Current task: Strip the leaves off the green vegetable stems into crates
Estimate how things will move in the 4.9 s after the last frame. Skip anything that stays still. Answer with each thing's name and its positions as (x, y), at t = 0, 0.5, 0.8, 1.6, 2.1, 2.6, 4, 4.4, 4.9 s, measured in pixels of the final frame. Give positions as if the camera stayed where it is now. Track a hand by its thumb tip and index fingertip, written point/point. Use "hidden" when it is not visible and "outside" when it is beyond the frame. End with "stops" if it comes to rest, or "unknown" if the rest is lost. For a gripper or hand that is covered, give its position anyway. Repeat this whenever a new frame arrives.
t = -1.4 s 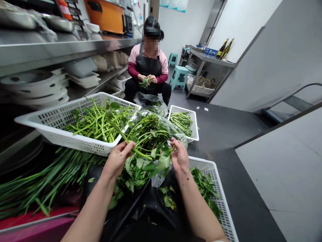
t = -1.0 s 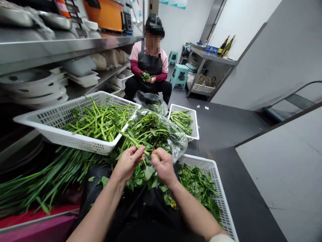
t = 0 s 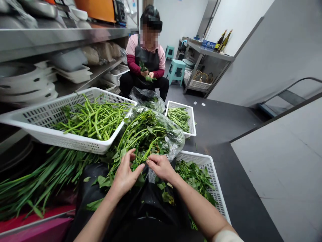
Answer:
water spinach stem: (142, 161) (146, 156) (148, 158) (126, 149) (125, 146) (119, 146) hidden hidden hidden
left hand: (143, 162)/(138, 149) (140, 154)/(142, 154) (135, 155)/(137, 160) (129, 134)/(128, 136) (124, 129)/(121, 131) (116, 122)/(115, 124) (85, 107)/(67, 93) (132, 132)/(131, 129) (115, 100)/(114, 100)
right hand: (149, 161)/(154, 167) (153, 150)/(155, 156) (154, 146)/(156, 151) (146, 159)/(148, 165) (139, 150)/(138, 147) (131, 160)/(134, 149) (131, 194)/(126, 175) (147, 182)/(141, 167) (153, 154)/(155, 161)

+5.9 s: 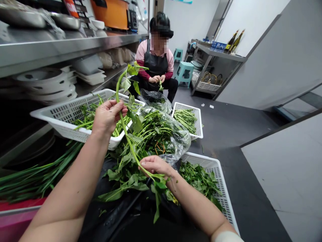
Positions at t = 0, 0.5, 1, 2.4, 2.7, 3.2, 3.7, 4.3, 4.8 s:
water spinach stem: (124, 128) (128, 125) (123, 133) (147, 148) (149, 144) (131, 128) (116, 124) (124, 129) (119, 129)
left hand: (123, 103)/(121, 103) (128, 110)/(124, 111) (120, 124)/(116, 125) (147, 147)/(145, 141) (149, 143)/(148, 144) (131, 116)/(128, 118) (118, 102)/(115, 106) (127, 98)/(127, 103) (91, 90)/(86, 89)
right hand: (138, 165)/(139, 170) (150, 147)/(149, 149) (183, 150)/(183, 157) (153, 154)/(152, 161) (155, 144)/(158, 151) (155, 139)/(153, 143) (146, 161)/(147, 163) (128, 160)/(128, 156) (148, 166)/(147, 167)

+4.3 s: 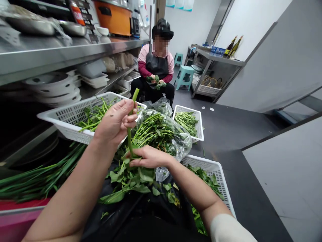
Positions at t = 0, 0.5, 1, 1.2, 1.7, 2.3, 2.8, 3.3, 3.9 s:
water spinach stem: (129, 131) (123, 130) (111, 98) hidden hidden hidden hidden hidden hidden
water spinach stem: hidden hidden hidden hidden hidden (145, 131) (145, 138) (142, 138) (149, 145)
left hand: (133, 101)/(134, 106) (99, 93)/(96, 93) (111, 108)/(113, 105) (129, 122)/(131, 122) (150, 134)/(148, 134) (151, 120)/(140, 121) (150, 126)/(141, 127) (146, 126)/(143, 129) (155, 144)/(154, 144)
right hand: (132, 161)/(132, 157) (150, 168)/(149, 169) (124, 206)/(119, 180) (147, 156)/(143, 155) (162, 156)/(161, 156) (163, 150)/(160, 153) (154, 153)/(152, 160) (164, 144)/(164, 148) (194, 156)/(197, 162)

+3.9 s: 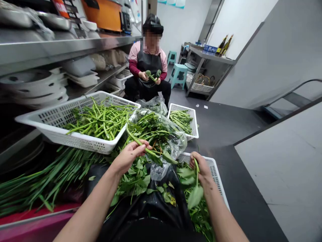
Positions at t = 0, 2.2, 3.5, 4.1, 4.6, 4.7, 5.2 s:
water spinach stem: (142, 146) (122, 175) hidden hidden hidden hidden hidden
water spinach stem: hidden hidden (132, 114) (129, 126) (137, 138) (128, 135) (139, 134)
left hand: (149, 145)/(148, 144) (130, 177)/(127, 183) (135, 112)/(130, 116) (133, 119)/(129, 122) (141, 135)/(136, 136) (132, 131)/(127, 132) (147, 138)/(141, 140)

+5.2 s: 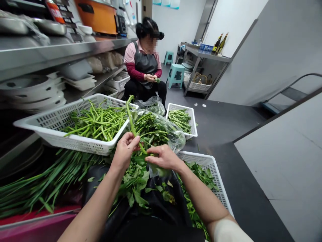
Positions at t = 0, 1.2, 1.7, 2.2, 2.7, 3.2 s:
water spinach stem: (134, 133) (148, 159) (147, 160) (124, 147) (123, 144) hidden
left hand: (142, 137)/(137, 139) (149, 167)/(148, 167) (145, 170)/(140, 174) (126, 147)/(124, 150) (129, 148)/(126, 150) (123, 119)/(125, 122)

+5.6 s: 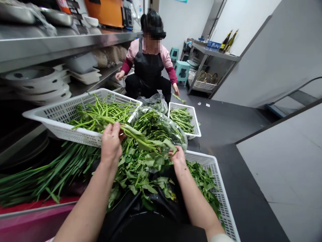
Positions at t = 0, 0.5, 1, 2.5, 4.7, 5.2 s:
water spinach stem: (133, 135) (137, 132) (150, 155) (137, 154) hidden hidden
left hand: (125, 122)/(122, 129) (137, 127)/(134, 133) (153, 149)/(153, 142) (144, 157)/(140, 155) (143, 134)/(141, 132) (141, 109)/(138, 111)
right hand: (172, 142)/(173, 148) (153, 144)/(157, 151) (178, 164)/(177, 152) (138, 169)/(141, 165) (131, 194)/(134, 192) (166, 147)/(163, 151)

